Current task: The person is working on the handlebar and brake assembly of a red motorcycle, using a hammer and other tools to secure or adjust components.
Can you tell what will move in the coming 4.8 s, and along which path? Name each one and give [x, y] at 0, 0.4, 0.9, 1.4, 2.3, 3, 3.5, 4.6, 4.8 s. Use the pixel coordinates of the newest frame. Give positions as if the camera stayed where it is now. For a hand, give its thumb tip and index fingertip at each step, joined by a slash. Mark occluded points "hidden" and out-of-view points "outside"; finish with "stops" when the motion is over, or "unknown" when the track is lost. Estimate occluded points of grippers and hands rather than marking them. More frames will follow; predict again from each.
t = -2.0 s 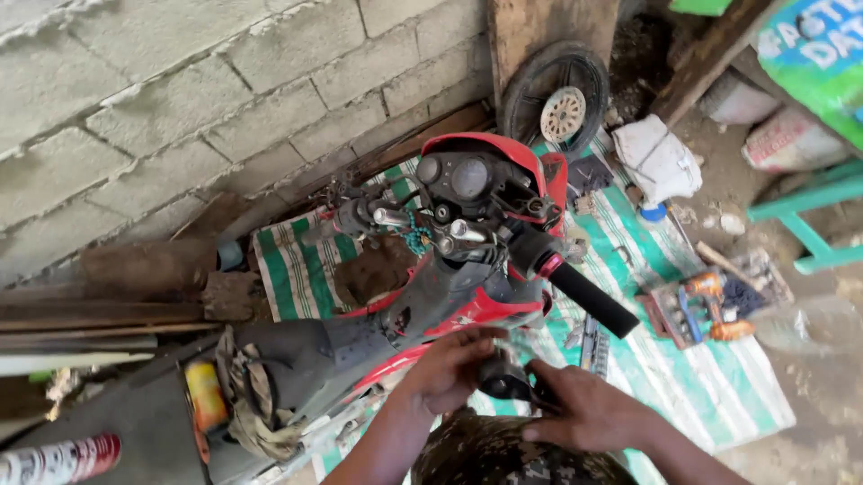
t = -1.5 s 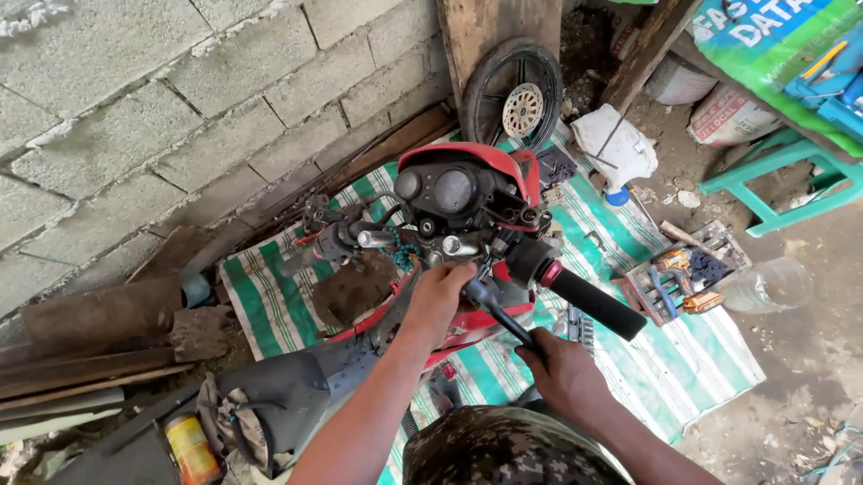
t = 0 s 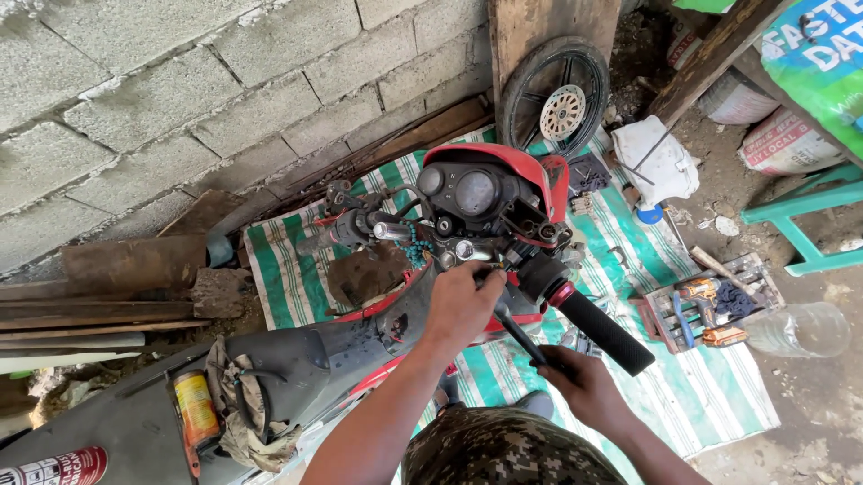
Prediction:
long black ratchet wrench: [519, 337] [506, 328] [543, 366] [526, 378] [513, 366] [538, 371] [513, 353] [537, 367] [544, 367]
left hand: [501, 273]/[501, 288] [499, 269]/[490, 286] [496, 261]/[497, 272] [496, 262]/[497, 272] [477, 271]/[488, 287] [487, 267]/[491, 288] [491, 267]/[489, 290] [483, 251]/[481, 292] [488, 253]/[476, 294]
right hand: [539, 370]/[534, 353] [516, 346]/[509, 336] [592, 434]/[565, 371] [551, 475]/[532, 410] [562, 456]/[539, 432] [606, 460]/[581, 420] [538, 401]/[524, 375] [586, 437]/[573, 395] [602, 452]/[593, 404]

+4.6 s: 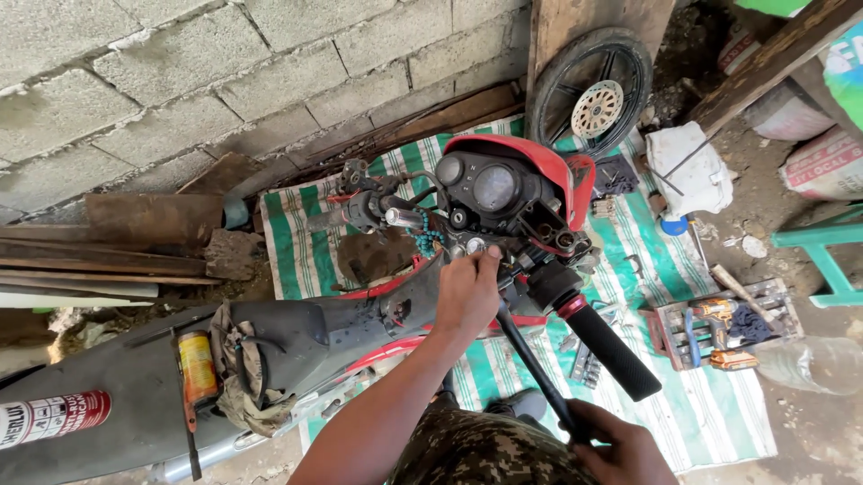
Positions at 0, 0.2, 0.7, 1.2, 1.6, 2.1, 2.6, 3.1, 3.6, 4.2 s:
long black ratchet wrench: [535, 370] [542, 373] [523, 399] [522, 405] [527, 404] [552, 435] [537, 456] [548, 448] [532, 414] [617, 459]
small dark socket: hidden hidden [477, 321] [456, 330] [484, 309] hidden hidden hidden hidden hidden
left hand: [495, 246]/[488, 289] [500, 250]/[482, 290] [474, 326]/[487, 315] [445, 327]/[471, 328] [481, 306]/[494, 307] [504, 291]/[505, 271] [511, 287]/[507, 270] [517, 278]/[497, 266] [509, 288]/[493, 264] [506, 290]/[481, 274]
right hand: [577, 445]/[569, 402] [590, 464]/[588, 414] [548, 450]/[556, 430] [547, 460]/[565, 446] [557, 466]/[567, 466] [566, 484]/outside outside outside [606, 484]/outside [634, 480]/[626, 468]

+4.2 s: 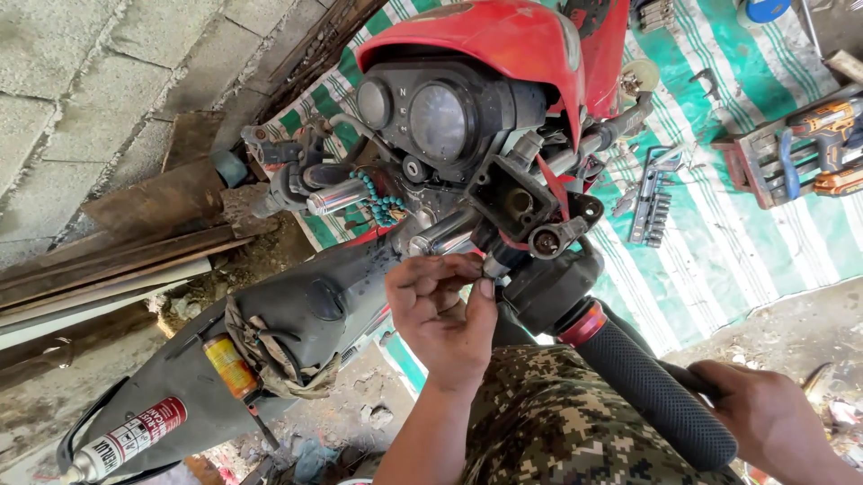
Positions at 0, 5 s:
long black ratchet wrench: [681, 377] [516, 365]
left hand: [483, 283]/[440, 276] [493, 301]/[488, 296]

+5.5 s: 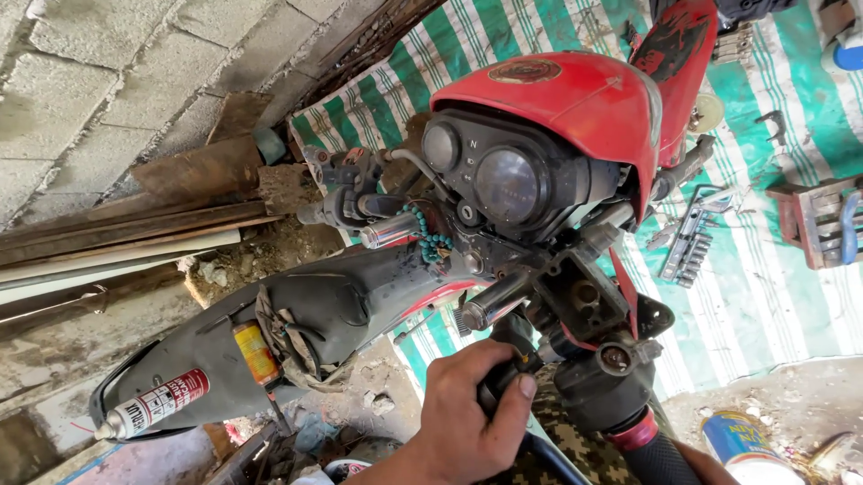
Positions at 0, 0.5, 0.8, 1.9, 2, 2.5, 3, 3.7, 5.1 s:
long black ratchet wrench: [543, 451] [550, 447] [547, 445] [581, 430] [583, 428] [584, 428] [509, 460] outside [235, 374]
small dark socket: [530, 361] [530, 360] [528, 363] hidden hidden hidden hidden outside [250, 479]
left hand: [528, 376]/[523, 365] [526, 375]/[524, 367] [519, 372]/[522, 367] [467, 361]/[525, 332] [443, 345]/[521, 327] [533, 360]/[536, 340] [478, 422]/[497, 409] outside [254, 473]/[261, 466]

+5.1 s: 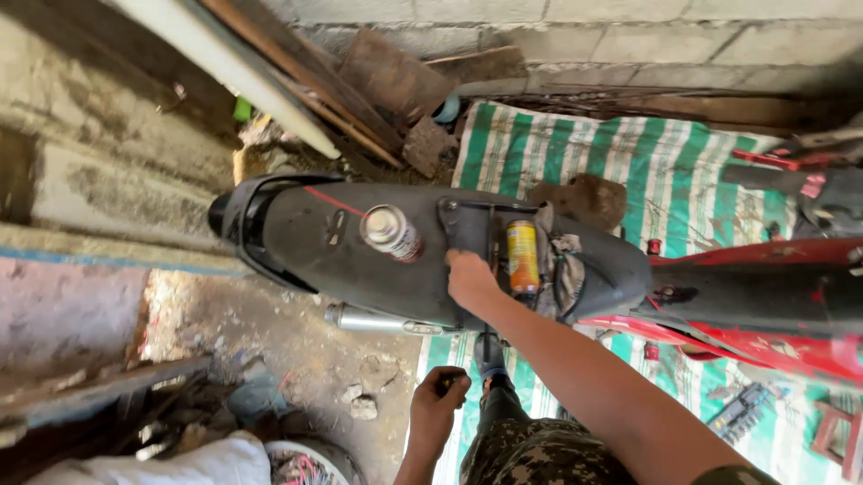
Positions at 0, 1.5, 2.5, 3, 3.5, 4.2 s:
small dark socket: [448, 381] outside hidden hidden hidden hidden
left hand: [468, 376]/[466, 373] outside unknown
right hand: [461, 273]/[451, 263] outside outside outside outside outside

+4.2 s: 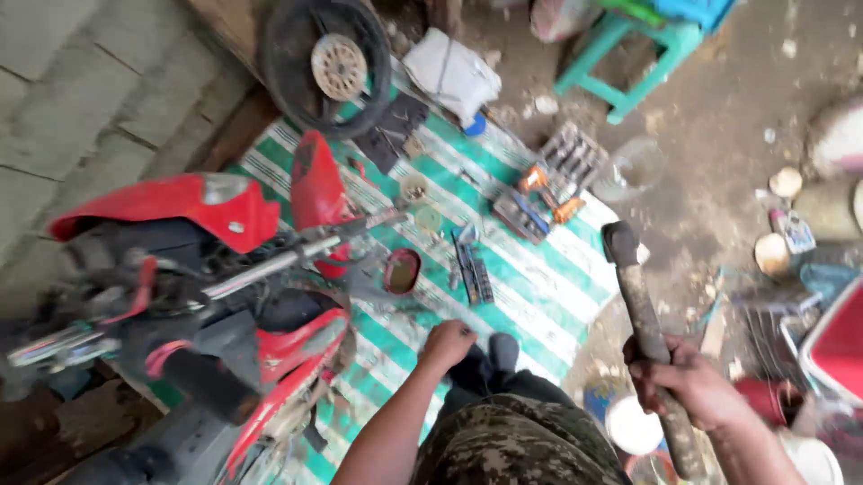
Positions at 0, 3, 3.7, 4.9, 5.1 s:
small dark socket: hidden [154, 371] [128, 349] [159, 362] [159, 360]
claw hammer with wooden handle: [649, 339] [358, 423] [296, 412] [377, 326] [379, 321]
left hand: [479, 325]/[472, 331] [166, 379]/[166, 353] [138, 352]/[124, 351] [144, 376]/[148, 360] [144, 375]/[147, 361]
right hand: [629, 366]/[629, 360] [424, 432]/[429, 427] [380, 420]/[397, 415] [441, 362]/[457, 355] [441, 358]/[456, 352]

